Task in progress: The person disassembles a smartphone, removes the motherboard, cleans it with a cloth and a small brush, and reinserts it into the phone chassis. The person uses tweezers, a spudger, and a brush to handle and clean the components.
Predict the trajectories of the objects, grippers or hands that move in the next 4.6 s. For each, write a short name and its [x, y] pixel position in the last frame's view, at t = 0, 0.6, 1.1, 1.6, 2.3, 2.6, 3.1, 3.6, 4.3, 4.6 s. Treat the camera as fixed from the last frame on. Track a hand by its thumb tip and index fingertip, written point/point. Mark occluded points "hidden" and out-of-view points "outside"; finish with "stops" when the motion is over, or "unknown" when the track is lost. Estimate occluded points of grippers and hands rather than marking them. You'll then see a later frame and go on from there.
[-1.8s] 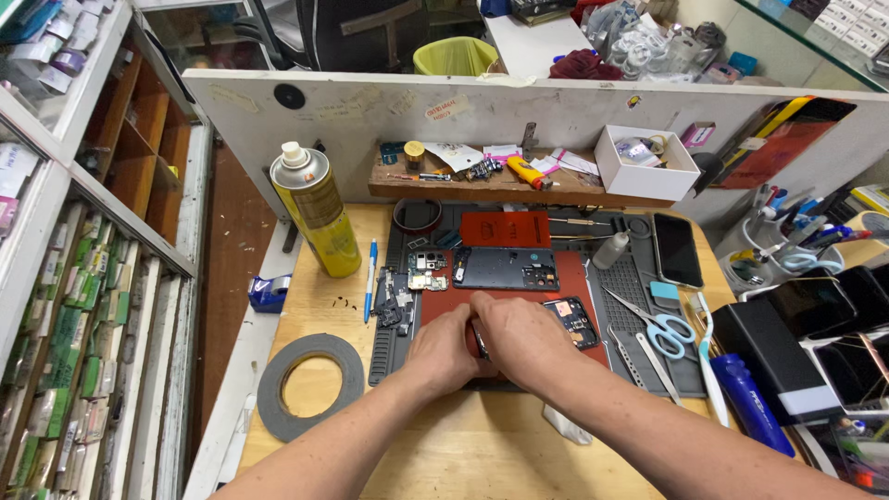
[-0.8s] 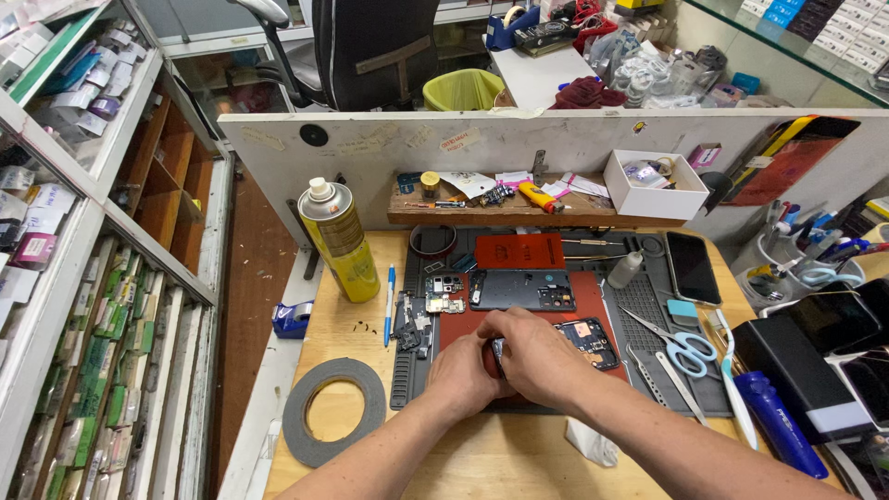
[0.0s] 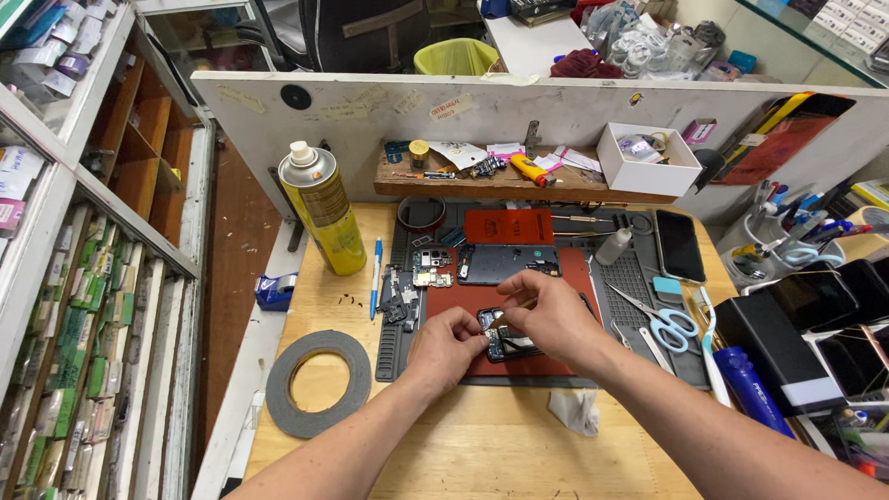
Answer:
open black phone chassis: [517, 335] [517, 335] [517, 335] [515, 327] [512, 328] [508, 326] [566, 314] [560, 311] [578, 308] [578, 303]
brass-handled precision screwdriver: [506, 315] [532, 302] [530, 307] [519, 328] [514, 327] hidden hidden hidden hidden hidden
left hand: [486, 342]/[475, 336] [455, 298]/[455, 296] [452, 304]/[449, 290] [495, 362]/[476, 304] [495, 363]/[474, 303] [498, 364]/[476, 304] [489, 362]/[485, 311] [487, 353]/[490, 302] [489, 352]/[483, 297] [491, 347]/[486, 293]
right hand: [507, 312]/[500, 294] [538, 293]/[535, 283] [536, 303]/[533, 288] [524, 323]/[515, 305] [517, 322]/[511, 304] [512, 323]/[501, 303] [493, 324]/[477, 304] [490, 310]/[477, 298] [491, 302]/[495, 295] [495, 301]/[500, 289]

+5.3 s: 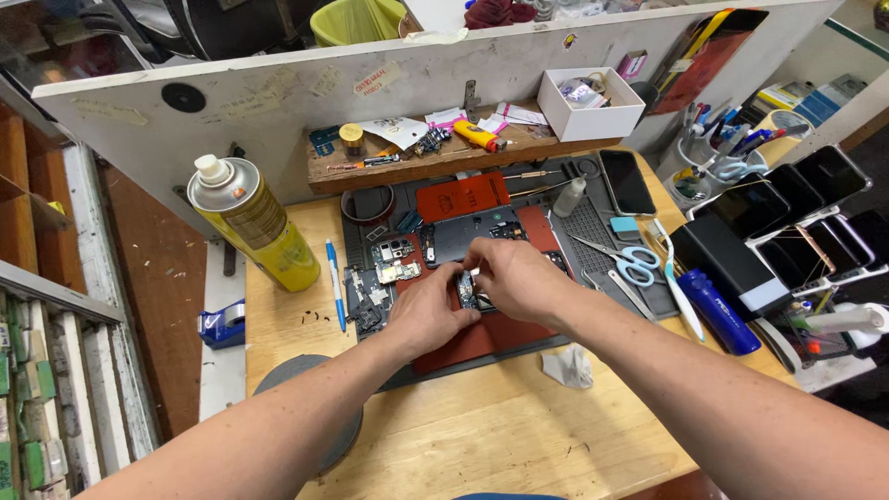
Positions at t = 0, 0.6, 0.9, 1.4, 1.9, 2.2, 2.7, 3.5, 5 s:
open black phone chassis: [478, 289] [474, 296] [477, 297] [479, 290] [505, 287] [505, 287] [505, 287] [513, 285] [504, 290]
brass-handled precision screwdriver: hidden hidden hidden hidden [491, 258] [512, 266] [527, 272] [543, 282] [547, 327]
left hand: [478, 320]/[459, 268] [468, 312]/[455, 290] [464, 311]/[452, 290] [463, 302]/[454, 285] [456, 285]/[457, 284] [411, 266]/[406, 269] [420, 281]/[421, 280] [479, 332]/[471, 257] [467, 327]/[463, 260]
right hand: [475, 276]/[472, 266] [475, 279]/[470, 267] [473, 280]/[473, 269] [479, 275]/[469, 261] [486, 256]/[485, 243] [527, 252]/[530, 244] [540, 259]/[543, 253] [559, 268]/[557, 253] [554, 311]/[551, 283]

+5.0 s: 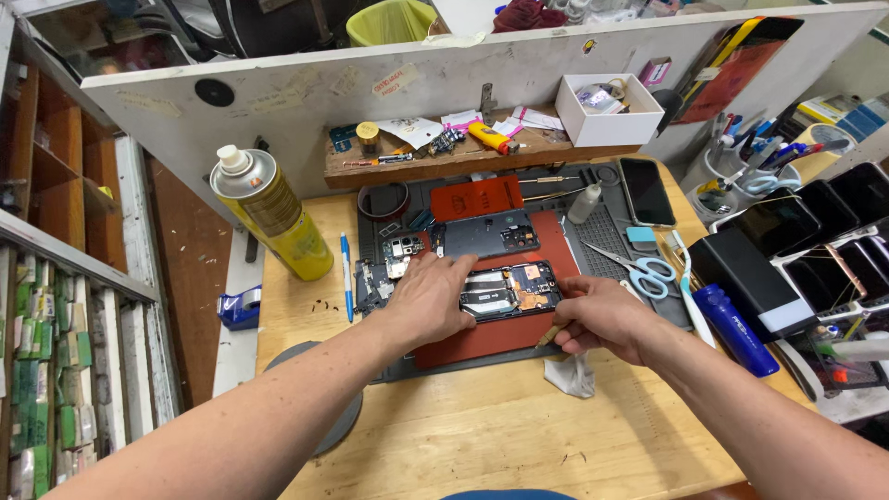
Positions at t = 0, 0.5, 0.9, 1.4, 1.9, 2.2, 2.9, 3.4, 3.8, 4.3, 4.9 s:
open black phone chassis: [507, 292] [497, 295] [490, 295] [494, 295] [508, 289] [522, 285] [527, 281] [507, 288] [513, 285] [529, 281] [532, 275]
brass-handled precision screwdriver: [551, 333] [540, 309] [500, 285] [510, 269] [534, 251] [549, 240] [543, 245] [507, 268] [527, 263] [630, 261] [624, 270]
curved metal tweezers with perforated handle: [645, 325] [645, 325] [645, 325] [645, 325] [645, 325] [645, 325] [645, 325] [645, 325] [645, 325] [645, 325] [601, 242]
left hand: [469, 327]/[470, 260] [462, 327]/[457, 272] [465, 330]/[447, 265] [472, 327]/[459, 264] [476, 328]/[461, 268] [480, 323]/[467, 268] [495, 324]/[459, 266] [488, 330]/[451, 269] [478, 324]/[465, 285] [481, 332]/[453, 266] [487, 322]/[452, 268]
right hand: [558, 318]/[559, 289] [552, 292]/[547, 270] [517, 271]/[515, 259] [539, 240]/[530, 256] [555, 205]/[538, 238] [562, 204]/[551, 227] [525, 244]/[533, 238] [494, 267]/[498, 258] [519, 249]/[522, 234] [612, 280]/[610, 231] [590, 270]/[601, 270]

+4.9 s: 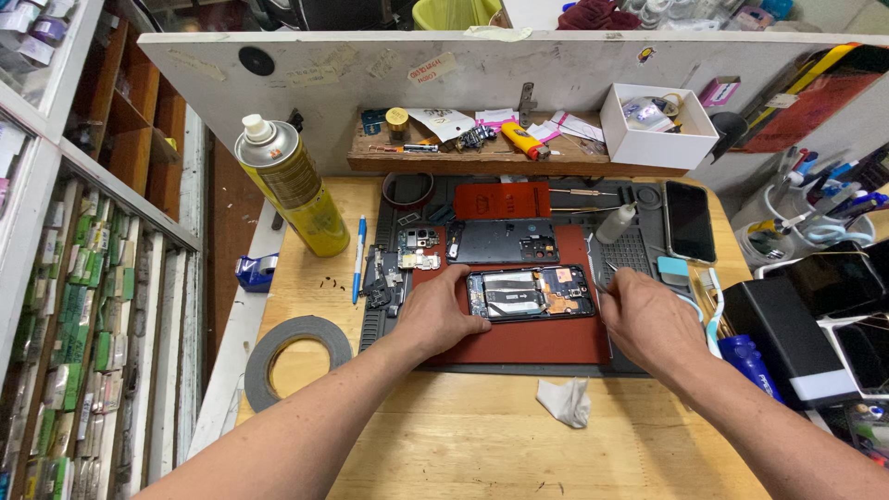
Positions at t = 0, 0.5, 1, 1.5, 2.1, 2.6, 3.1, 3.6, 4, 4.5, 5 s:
open black phone chassis: [529, 294] [524, 289] [520, 285] [538, 284] [544, 279] [495, 288] [526, 302] stops
curved metal tweezers with perforated handle: [611, 272] [509, 307] [498, 289] [487, 278] [484, 271] [502, 260] [551, 240] [539, 303] [543, 253] [527, 206] [508, 210]
small circuit board with flex cables: [478, 296] [478, 296] [478, 296] [478, 296] [478, 292] [480, 288] [482, 262] [498, 261] [494, 250] [476, 238] [476, 227]
left hand: [488, 332]/[463, 271] [480, 330]/[466, 268] [480, 328]/[465, 269] [480, 329]/[468, 267] [484, 330]/[468, 267] [481, 319]/[467, 272] [470, 274]/[474, 277] [495, 265]/[492, 260] [467, 255]/[472, 238] [466, 230]/[472, 233] [460, 212]/[468, 216]
right hand: [605, 298]/[618, 299] [507, 315]/[510, 308] [500, 299]/[506, 296] [483, 315]/[483, 286] [484, 310]/[485, 283] [493, 294]/[496, 266] [526, 256]/[531, 247] [511, 247]/[509, 268] [515, 245]/[517, 257] [522, 211]/[498, 224] [504, 224]/[484, 215]

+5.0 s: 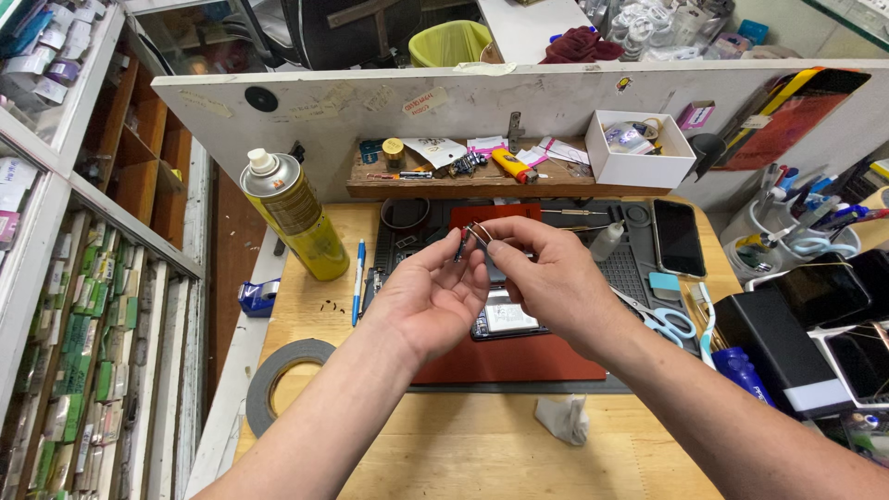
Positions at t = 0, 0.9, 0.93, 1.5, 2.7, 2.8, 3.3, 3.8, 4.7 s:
open black phone chassis: [511, 318] [511, 318] [511, 318] [511, 318] [511, 318] [511, 318] [511, 318] [582, 303] [579, 307]
curved metal tweezers with perforated handle: [481, 235] [475, 263] [475, 266] [531, 292] [538, 332] [540, 330] [583, 335] [625, 339] hidden
small circuit board with flex cables: [464, 249] [460, 269] [458, 273] [427, 313] [375, 333] [376, 331] [369, 342] stops
left hand: [451, 235]/[459, 239] [451, 256]/[452, 260] [451, 262]/[452, 266] [452, 318]/[448, 319] [390, 336]/[392, 340] [389, 332]/[396, 338] [456, 321]/[448, 335] [508, 340]/[498, 297] [506, 290]/[523, 297]
right hand: [490, 246]/[473, 238] [489, 274]/[476, 257] [488, 279]/[475, 263] [522, 300]/[520, 299] [529, 341]/[530, 353] [530, 340]/[530, 352] [587, 316]/[592, 336] [606, 351]/[624, 343] [568, 304]/[562, 312]

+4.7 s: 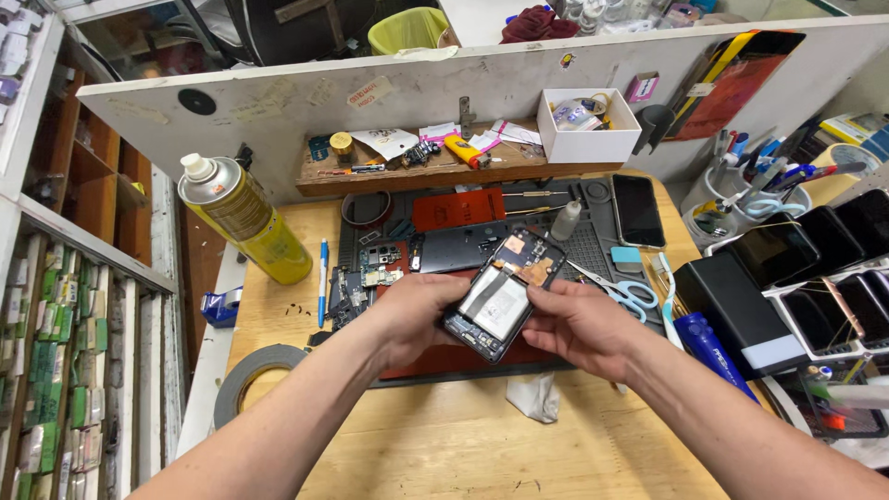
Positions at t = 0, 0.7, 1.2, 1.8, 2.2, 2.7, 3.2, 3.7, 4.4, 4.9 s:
open black phone chassis: [504, 293] [465, 283] [450, 275] [457, 271] [468, 300] [464, 307] [455, 321] [443, 337] [396, 300] [401, 296]
small translucent squeeze bottle: [565, 221] [565, 221] [565, 221] [565, 221] [565, 221] [565, 221] [565, 221] [565, 221] [562, 223] [514, 310]
left hand: [469, 280]/[487, 285] [453, 282]/[476, 278] [446, 283]/[467, 267] [448, 284]/[470, 267] [471, 315]/[484, 301] [472, 321]/[477, 310] [466, 326]/[475, 319] [462, 334]/[471, 331] [436, 305]/[442, 305] [437, 305]/[444, 312]
right hand: [532, 288]/[527, 297] [530, 256]/[509, 256] [523, 259]/[502, 264] [522, 257]/[502, 263] [505, 264]/[488, 275] [501, 294]/[490, 294] [506, 309]/[495, 313] [507, 311]/[496, 314] [554, 232]/[571, 219] [515, 326]/[511, 300]

